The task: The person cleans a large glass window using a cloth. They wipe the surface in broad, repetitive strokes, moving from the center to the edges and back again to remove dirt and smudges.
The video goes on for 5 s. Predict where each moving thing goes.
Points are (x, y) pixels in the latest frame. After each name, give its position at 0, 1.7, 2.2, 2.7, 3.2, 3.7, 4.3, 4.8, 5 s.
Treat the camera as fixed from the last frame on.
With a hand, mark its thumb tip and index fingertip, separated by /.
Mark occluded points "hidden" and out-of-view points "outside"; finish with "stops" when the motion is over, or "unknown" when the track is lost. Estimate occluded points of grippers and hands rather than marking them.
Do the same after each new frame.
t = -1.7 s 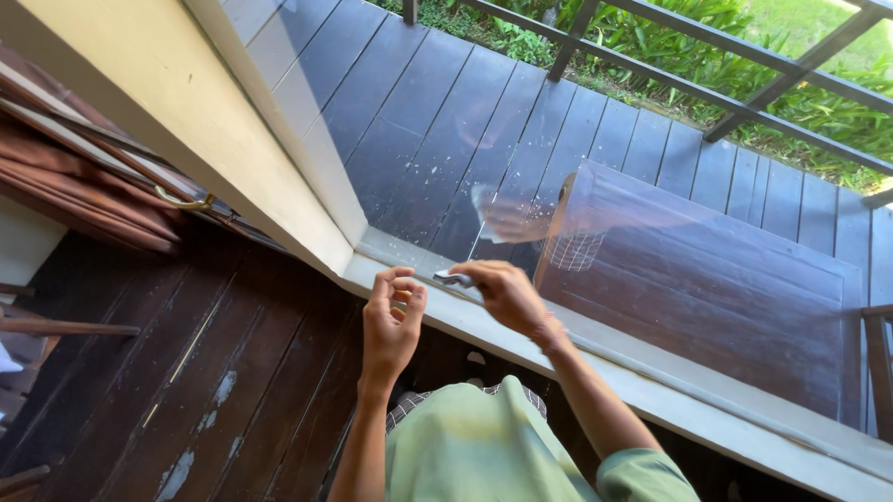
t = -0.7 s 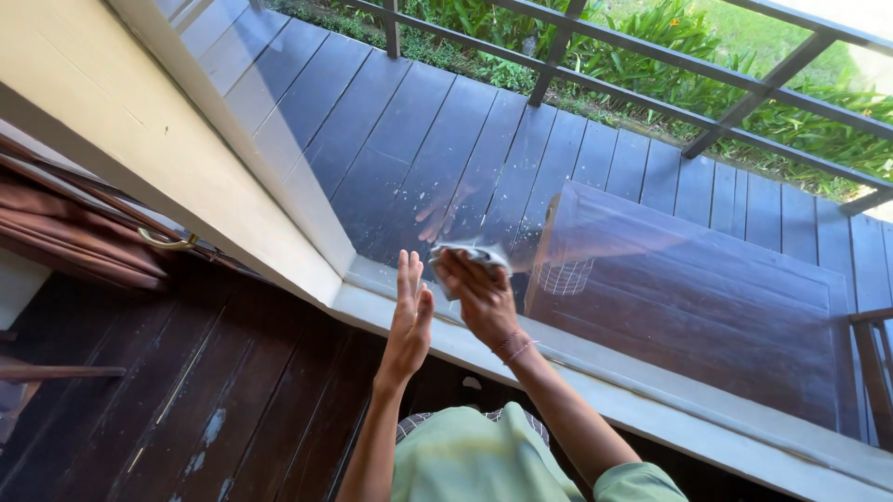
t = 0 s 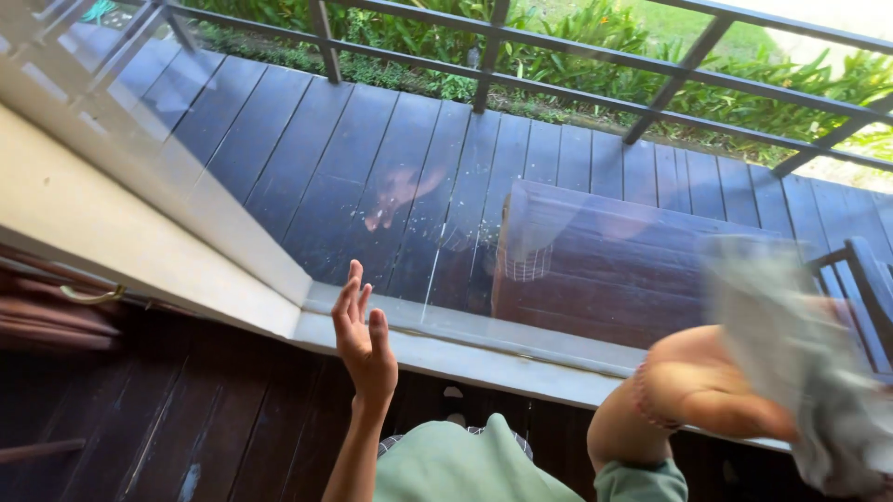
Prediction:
light grey cleaning cloth: (788, 349) (882, 230) (491, 288) (444, 317) outside (523, 305) (526, 353) outside (747, 284)
left hand: (376, 312)/(358, 280) (411, 313)/(368, 262) (415, 318)/(367, 266) (422, 318)/(390, 272) (439, 328)/(416, 275) (440, 332)/(417, 282) (436, 332)/(405, 274) (398, 338)/(390, 288) (396, 348)/(394, 302)
right hand: (776, 417)/(815, 373) (885, 240)/outside (477, 283)/(487, 277) (436, 328)/(432, 317) outside (498, 309)/(506, 312) (527, 353)/(534, 351) outside (713, 284)/(746, 291)

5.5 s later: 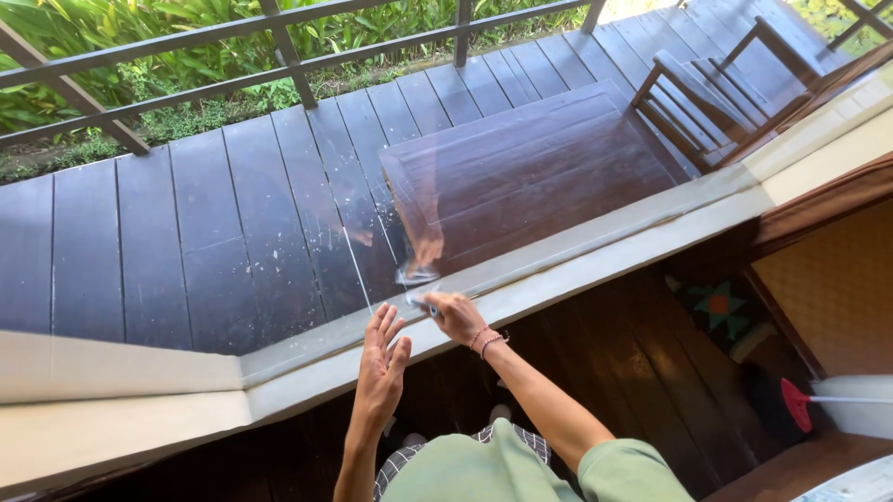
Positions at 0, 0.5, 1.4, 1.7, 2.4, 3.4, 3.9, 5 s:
light grey cleaning cloth: (424, 304) (613, 217) (550, 293) (550, 293) (608, 291) (547, 231) (584, 154) (357, 263)
left hand: (407, 338)/(387, 304) (509, 308)/(476, 283) (530, 302)/(535, 281) (545, 303)/(549, 285) (612, 296)/(614, 288) (346, 388)/(355, 335) (315, 336)/(278, 301) (308, 336)/(297, 316)
right hand: (428, 304)/(421, 298) (623, 212)/(618, 215) (556, 287)/(551, 253) (553, 307)/(546, 286) (607, 296)/(604, 286) (549, 250)/(549, 243) (591, 145)/(619, 124) (360, 290)/(319, 292)

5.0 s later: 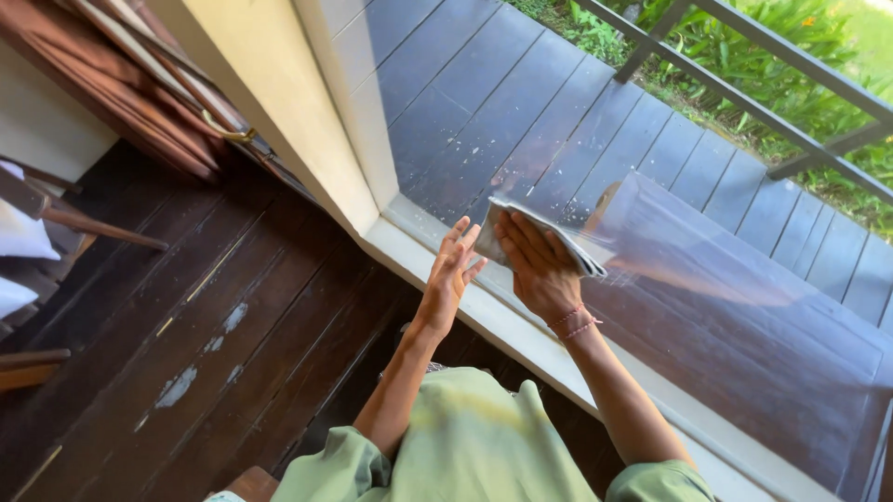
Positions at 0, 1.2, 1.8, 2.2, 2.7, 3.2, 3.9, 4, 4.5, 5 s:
light grey cleaning cloth: (541, 240) outside (622, 338) (569, 331) (708, 462) outside (694, 393) (683, 385) (625, 437) outside
left hand: (459, 244)/(464, 220) (573, 333)/(577, 289) (554, 327)/(562, 289) (558, 338)/(566, 298) (577, 353)/(584, 313) (632, 382)/(625, 327) (640, 390)/(635, 340) (641, 387)/(637, 335) (646, 382)/(638, 319) (651, 383)/(631, 309)
right hand: (518, 257)/(497, 226) outside (580, 348)/(591, 313) (562, 352)/(569, 332) (749, 481)/(727, 469) outside (659, 396)/(663, 371) (649, 388)/(652, 367) (653, 454)/(637, 434) outside

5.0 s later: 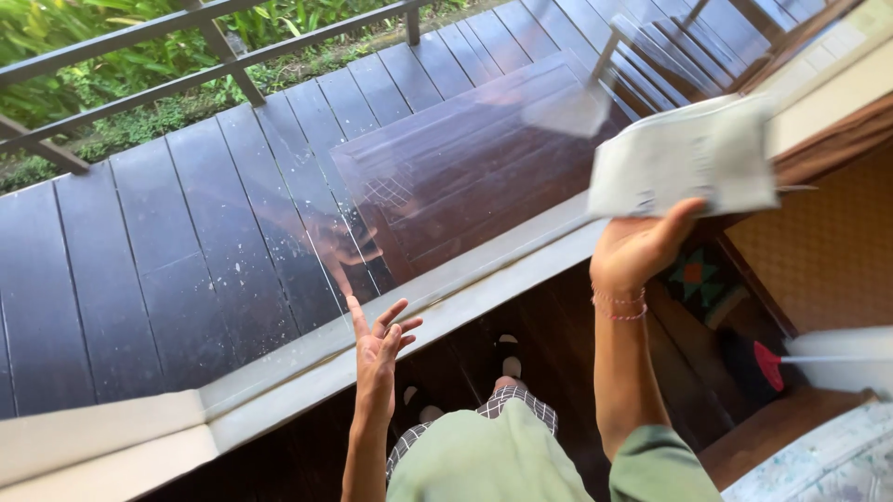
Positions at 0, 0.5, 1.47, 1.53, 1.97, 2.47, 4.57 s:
light grey cleaning cloth: (684, 159) (670, 97) (458, 234) (449, 250) (492, 288) (755, 72) (828, 44)
left hand: (399, 323)/(347, 294) (468, 288)/(406, 279) (449, 294)/(420, 280) (449, 293)/(419, 284) (466, 297)/(447, 284) (492, 270)/(432, 257) (567, 253)/(499, 229)
right hand: (697, 207)/(703, 173) (641, 134)/(671, 90) (460, 262)/(437, 259) (455, 276)/(431, 275) (493, 268)/(503, 287) (837, 102)/(824, 48) (861, 57)/(871, 17)

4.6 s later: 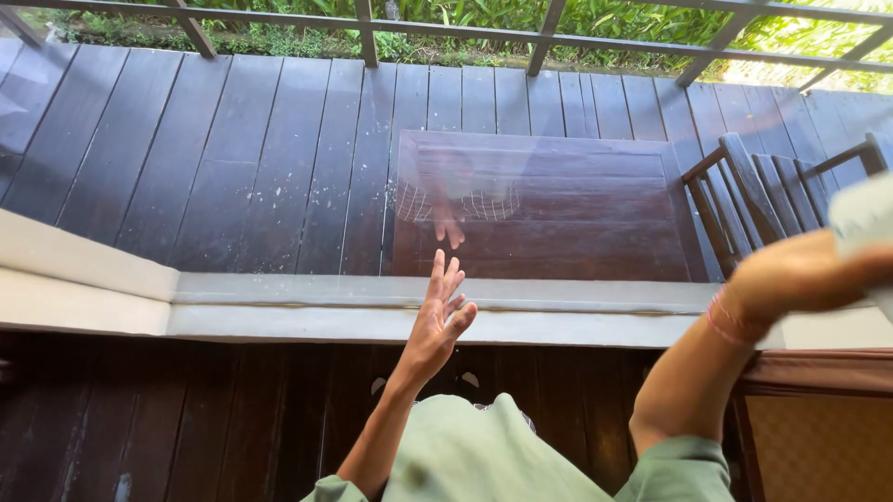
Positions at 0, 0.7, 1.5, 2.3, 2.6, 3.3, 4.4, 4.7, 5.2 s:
light grey cleaning cloth: (865, 230) (517, 274) (786, 300) (717, 216) (571, 270) (748, 311) outside (712, 235) (617, 339)
left hand: (474, 305)/(438, 251) (503, 296)/(460, 251) (565, 329)/(529, 277) (557, 311)/(527, 256) (547, 298)/(538, 270) (690, 298)/(643, 264) (677, 289)/(600, 249) (664, 296)/(589, 253) (675, 304)/(603, 259)
right hand: outside (506, 295)/(484, 270) (828, 307)/(801, 305) (686, 237)/(700, 207) (552, 285)/(553, 270) (770, 304)/(756, 293) outside (651, 259)/(647, 227) (615, 326)/(613, 332)

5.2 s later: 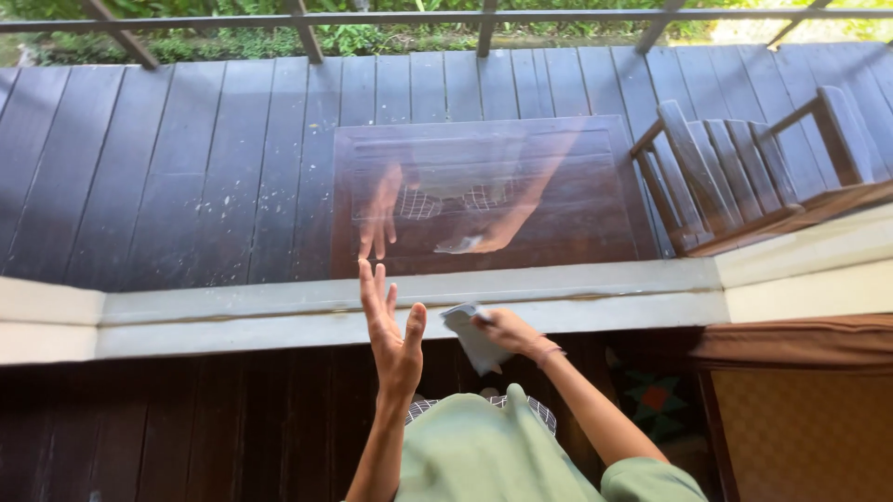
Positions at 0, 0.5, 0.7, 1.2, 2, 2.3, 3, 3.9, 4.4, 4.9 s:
light grey cleaning cloth: (477, 336) outside outside (548, 275) (886, 260) outside (639, 286) outside (758, 237) outside
left hand: (420, 306)/(362, 262) (563, 318)/(522, 260) (581, 314)/(525, 261) (582, 309)/(528, 255) (578, 317)/(572, 291) (636, 302)/(623, 270) (741, 279)/(662, 249) (786, 273)/(697, 231) (821, 280)/(753, 224) (844, 275)/(760, 221)
right hand: (471, 323)/(476, 329) outside (815, 203)/(801, 207) (526, 298)/(509, 285) outside outside (635, 310)/(615, 292) outside (759, 232)/(761, 233) outside

